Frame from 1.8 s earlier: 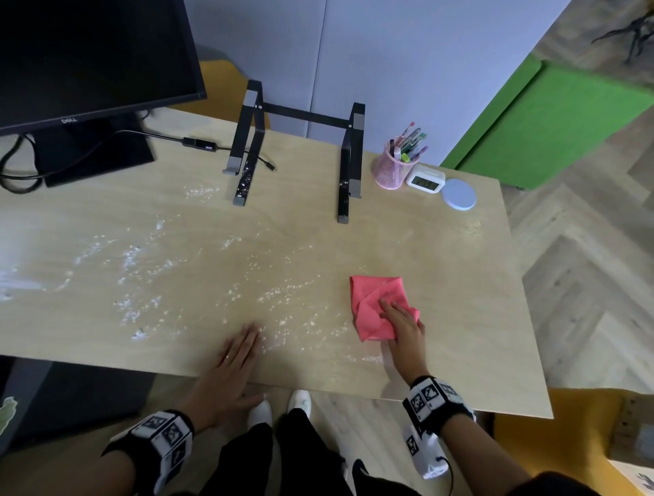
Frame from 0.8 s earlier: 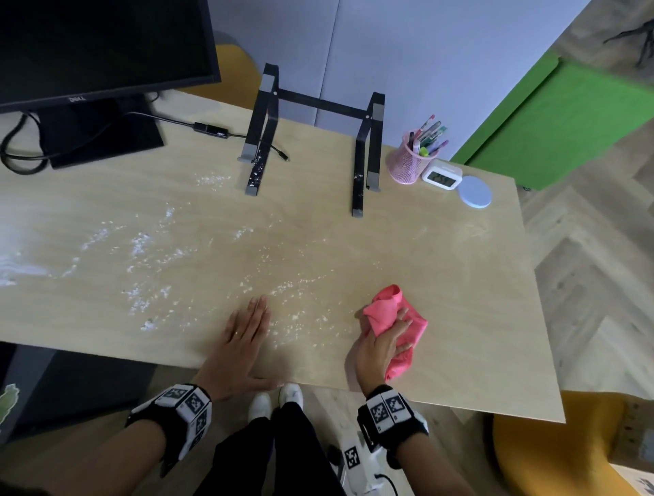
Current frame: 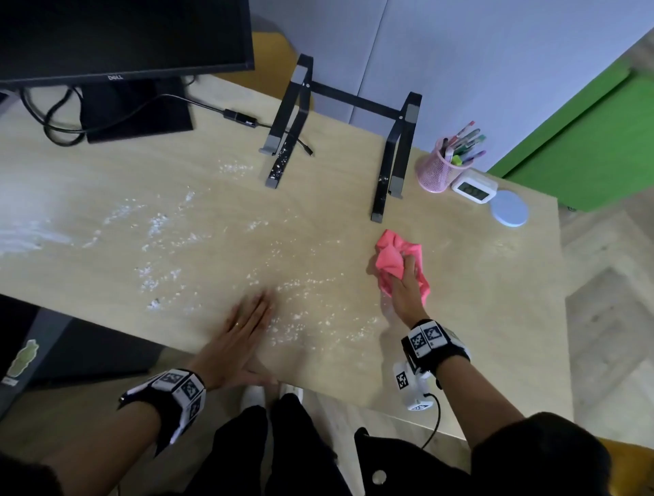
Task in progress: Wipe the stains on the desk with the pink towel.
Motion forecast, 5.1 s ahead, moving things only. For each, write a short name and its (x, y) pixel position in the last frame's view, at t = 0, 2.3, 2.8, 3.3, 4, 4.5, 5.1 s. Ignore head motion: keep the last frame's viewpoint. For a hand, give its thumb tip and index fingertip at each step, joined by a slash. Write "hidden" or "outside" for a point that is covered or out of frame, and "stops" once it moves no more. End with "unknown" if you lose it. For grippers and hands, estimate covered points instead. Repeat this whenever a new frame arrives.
pink towel: (402, 264) (311, 217) (287, 242) (308, 309) (299, 330) (276, 327) (228, 280)
left hand: (279, 366)/(261, 314) (256, 372)/(249, 299) (257, 370)/(247, 303) (256, 375)/(249, 298) (144, 366)/(118, 299) (146, 368)/(123, 299) (144, 375)/(123, 299)
right hand: (388, 270)/(400, 257) (297, 225)/(308, 214) (288, 232)/(283, 244) (310, 309)/(304, 304) (275, 347)/(303, 308) (243, 329)/(288, 308) (200, 292)/(228, 258)

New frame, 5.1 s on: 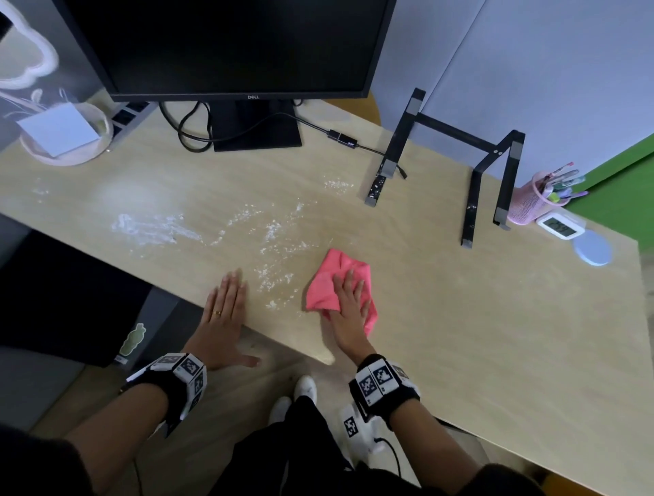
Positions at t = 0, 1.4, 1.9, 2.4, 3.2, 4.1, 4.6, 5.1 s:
pink towel: (341, 289) (289, 287) (347, 254) (312, 275) (269, 243) (318, 219) (327, 204) (348, 178)
left hand: (267, 369)/(240, 296) (265, 355)/(235, 304) (239, 365)/(224, 289) (246, 361)/(225, 286) (245, 363)/(226, 286) (230, 354)/(216, 269) (232, 350)/(211, 269) (236, 345)/(214, 268)
right hand: (319, 298)/(339, 269) (296, 295)/(292, 279) (362, 259)/(362, 237) (314, 289)/(322, 263) (262, 260)/(274, 232) (321, 235)/(326, 211) (340, 221)/(337, 191) (353, 190)/(355, 167)

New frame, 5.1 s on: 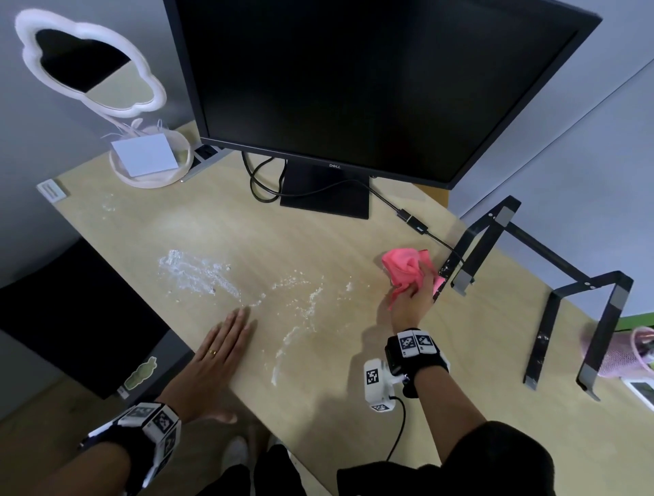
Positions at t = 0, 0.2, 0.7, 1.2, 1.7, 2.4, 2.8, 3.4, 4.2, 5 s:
pink towel: (410, 271) (401, 260) (366, 265) (326, 287) (303, 337) (283, 329) (269, 371) (264, 350) (304, 258) (267, 270)
left hand: (240, 443)/(243, 333) (237, 444)/(245, 331) (235, 445)/(244, 331) (235, 447)/(244, 331) (241, 438)/(240, 333) (235, 438)/(242, 332) (236, 435)/(231, 335) (186, 421)/(200, 317) (208, 407)/(203, 318) (145, 365)/(137, 266)
right hand: (413, 286)/(421, 262) (410, 276)/(416, 252) (379, 273)/(373, 252) (342, 293)/(333, 271) (320, 338)/(306, 314) (303, 334)/(285, 322) (292, 375)/(270, 362) (258, 373)/(282, 338) (302, 272)/(318, 251) (268, 282)/(276, 256)

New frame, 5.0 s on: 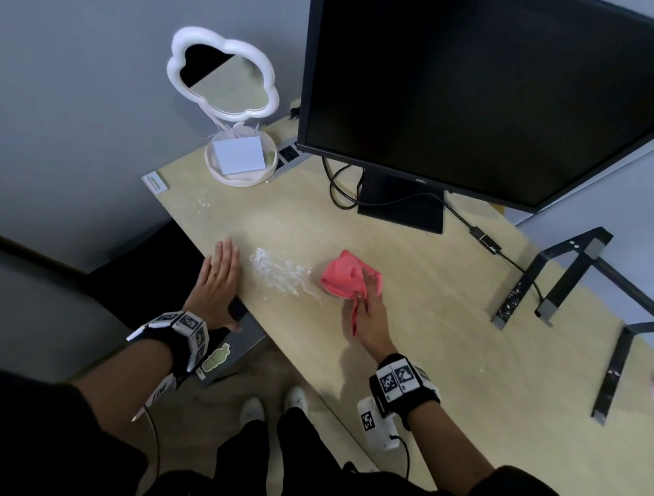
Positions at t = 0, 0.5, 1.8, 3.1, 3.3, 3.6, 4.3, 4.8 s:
pink towel: (352, 279) (317, 281) (249, 260) (278, 279) (259, 286) (262, 299) (278, 351) (298, 298)
left hand: (237, 356)/(229, 262) (237, 349)/(227, 259) (231, 315)/(216, 237) (220, 321)/(217, 240) (223, 321)/(217, 239) (220, 321)/(217, 239) (209, 321)/(215, 243) (218, 332)/(228, 251)
right hand: (353, 291)/(359, 266) (311, 296)/(333, 274) (265, 270)/(244, 249) (273, 296)/(286, 268) (250, 306)/(260, 273) (262, 324)/(256, 294) (281, 355)/(275, 352) (305, 305)/(301, 286)

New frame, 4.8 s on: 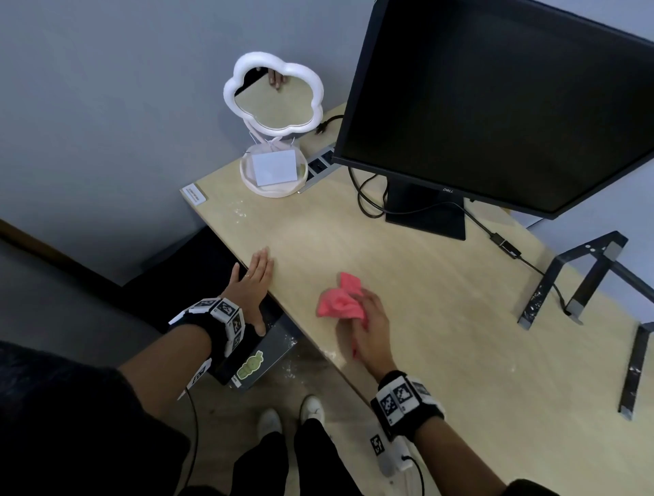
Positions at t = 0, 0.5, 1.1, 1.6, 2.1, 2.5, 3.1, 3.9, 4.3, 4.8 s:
pink towel: (342, 302) (341, 350) (307, 224) (266, 216) (239, 207) (260, 230) (302, 245) (311, 288) (370, 326) (536, 426)
left hand: (263, 337)/(269, 258) (262, 335)/(270, 257) (243, 292)/(228, 224) (237, 288)/(223, 217) (234, 282)/(224, 218) (225, 297)/(233, 232) (236, 297)/(250, 248) (243, 300)/(253, 251) (297, 305)/(309, 268) (439, 390)/(453, 351)
right hand: (350, 309)/(345, 291) (340, 364)/(335, 350) (313, 231)/(309, 217) (262, 231)/(259, 201) (250, 215)/(224, 200) (269, 243)/(245, 232) (305, 246)/(296, 238) (315, 295)/(299, 289) (378, 333)/(357, 325) (531, 436)/(524, 416)

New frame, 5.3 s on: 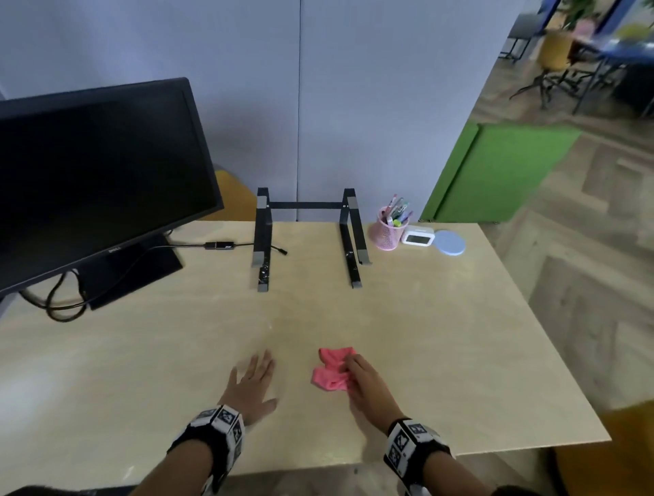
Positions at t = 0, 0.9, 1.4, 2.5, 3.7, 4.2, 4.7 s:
pink towel: (334, 369) (366, 381) (371, 365) (374, 377) (470, 342) (544, 400) (550, 403)
left hand: (277, 399)/(272, 359) (337, 381)/(348, 361) (358, 359)/(360, 358) (353, 367)/(351, 352) (434, 336)/(454, 323) (493, 432)/(534, 408) (487, 423)/(526, 402)
right hand: (347, 380)/(340, 378) (398, 389)/(396, 385) (390, 356)/(393, 356) (409, 377)/(405, 349) (509, 354)/(505, 347) (585, 429)/(564, 409) (524, 403)/(517, 401)

